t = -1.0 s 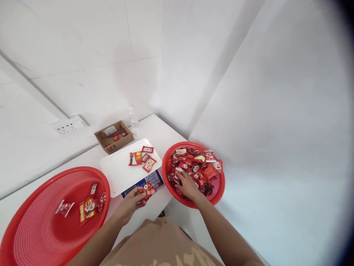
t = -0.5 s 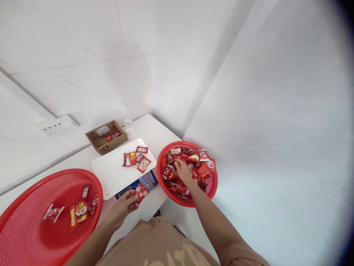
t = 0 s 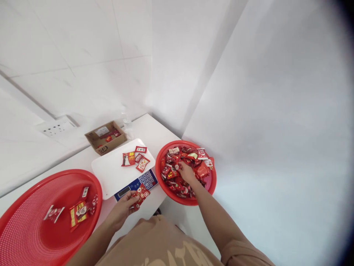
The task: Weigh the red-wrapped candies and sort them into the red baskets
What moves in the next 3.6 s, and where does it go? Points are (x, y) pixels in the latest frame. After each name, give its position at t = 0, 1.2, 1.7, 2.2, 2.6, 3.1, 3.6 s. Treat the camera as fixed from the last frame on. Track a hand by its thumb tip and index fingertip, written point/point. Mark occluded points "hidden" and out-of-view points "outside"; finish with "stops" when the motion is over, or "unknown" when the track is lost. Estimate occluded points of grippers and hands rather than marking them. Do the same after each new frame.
small orange-red candy: hidden hidden (157, 168) (117, 184) stops
left hand: (140, 195)/(138, 194) (142, 200)/(140, 198) (139, 202)/(136, 201) (139, 204)/(134, 201) (135, 190)/(132, 177) (142, 175)/(138, 161) (149, 163)/(145, 150)
right hand: (181, 169)/(178, 162) (184, 177)/(181, 171) (156, 170)/(157, 170) (136, 201)/(133, 196) (172, 183)/(174, 170) (166, 190)/(162, 180) (167, 189)/(162, 181)

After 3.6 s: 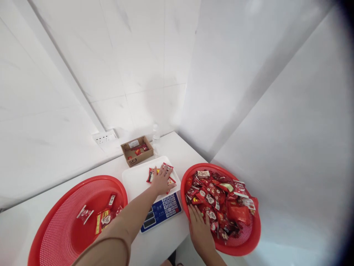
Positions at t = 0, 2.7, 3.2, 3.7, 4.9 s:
red plastic basket: (76, 223) hidden outside stops
red plastic basket: hidden outside outside (11, 241) (84, 217)
red and yellow candy packet: (152, 174) (152, 174) (152, 174) (152, 174) (142, 176)
red candy with white label: (168, 167) (158, 181) stops

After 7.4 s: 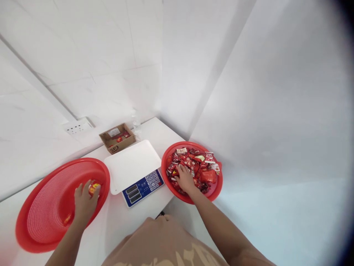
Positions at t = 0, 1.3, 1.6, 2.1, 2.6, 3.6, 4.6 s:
large red and yellow candy packet: hidden (145, 185) (130, 171) stops
dark red candy with white emblem: hidden hidden hidden hidden hidden (158, 188) (141, 158)
plain red candy packet: hidden hidden hidden hidden hidden (147, 192) (139, 198)
right hand: (177, 176)/(177, 166) (163, 189)/(155, 182) (189, 174)/(192, 161) (206, 179)/(206, 174) (180, 188)/(180, 173) (151, 198)/(153, 190) (182, 178)/(179, 168)

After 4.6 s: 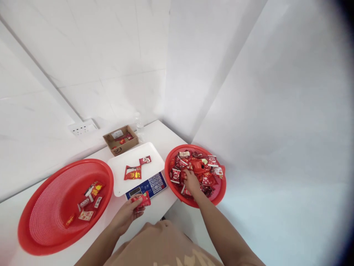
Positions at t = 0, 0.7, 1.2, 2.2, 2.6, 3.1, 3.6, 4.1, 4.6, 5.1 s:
plain red candy packet: (143, 200) (149, 207) (164, 210) (146, 203) (145, 206) (154, 222) (151, 211) stops
red square candy packet: hidden (192, 177) (165, 184) (150, 164) stops
small orange-red candy: hidden hidden hidden (150, 188) (146, 174) stops
left hand: (143, 198)/(142, 197) (150, 201)/(147, 201) (168, 195)/(166, 189) (148, 188)/(146, 189) (147, 192)/(146, 193) (162, 209)/(160, 212) (151, 198)/(152, 199) (151, 201)/(150, 199) stops
right hand: (186, 181)/(183, 171) (192, 169)/(193, 169) (164, 188)/(165, 180) (148, 186)/(147, 186) (146, 177)/(146, 168) (158, 197)/(158, 200) (196, 174)/(195, 176) (183, 179)/(183, 177) (187, 178)/(188, 173) (188, 177)/(189, 174)

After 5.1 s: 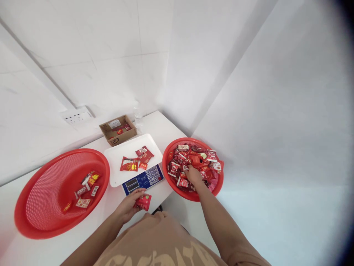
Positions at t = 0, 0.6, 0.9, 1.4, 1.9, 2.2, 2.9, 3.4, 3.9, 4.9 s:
red plastic basket: hidden hidden hidden hidden hidden hidden (52, 214) (60, 203) stops
large red and yellow candy packet: (129, 165) (129, 165) (129, 165) (129, 165) (129, 165) (129, 165) (129, 165) (132, 165) (131, 160) (85, 197)
plain red candy packet: (144, 202) (148, 201) (158, 206) (143, 182) (158, 197) (157, 197) hidden hidden hidden hidden
dark red candy with white emblem: hidden (193, 176) (160, 188) (141, 166) (131, 155) stops
bunch of red candies: hidden hidden (169, 197) (171, 195) (168, 200) (163, 204) (179, 181) stops
left hand: (145, 192)/(144, 190) (151, 190)/(150, 189) (163, 191)/(164, 193) (143, 166)/(144, 173) (159, 192)/(157, 184) (162, 201)/(157, 179) (103, 189)/(99, 187) (138, 170)/(133, 152) (135, 164)/(133, 159) (146, 172)/(146, 154)
right hand: (185, 169)/(187, 167) (191, 164)/(193, 170) (164, 183)/(165, 188) (164, 183)/(165, 188) (162, 189)/(161, 187) (156, 194)/(153, 194) (176, 180)/(177, 177) stops

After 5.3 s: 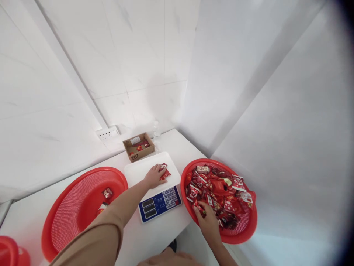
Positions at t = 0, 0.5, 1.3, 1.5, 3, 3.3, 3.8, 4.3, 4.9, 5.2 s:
red square candy packet: (165, 174) (150, 169) (116, 199) stops
bunch of red candies: (199, 208) (200, 209) (192, 192) (169, 197) hidden hidden hidden hidden hidden hidden
handful of dark red candies: hidden hidden hidden hidden hidden hidden hidden (227, 192) (171, 193) (163, 188)
left hand: (167, 182)/(166, 170) (152, 171)/(151, 168) (135, 194)/(131, 184) (164, 194)/(163, 188) (157, 200)/(154, 196) (157, 206)/(156, 203) (162, 215)/(159, 211) (163, 218)/(161, 213) (169, 187)/(171, 187) (159, 183)/(159, 186)
right hand: (195, 207)/(197, 203) (196, 207)/(197, 203) (192, 193)/(192, 188) (171, 190)/(169, 185) (209, 208)/(201, 193) (215, 189)/(212, 182) unknown

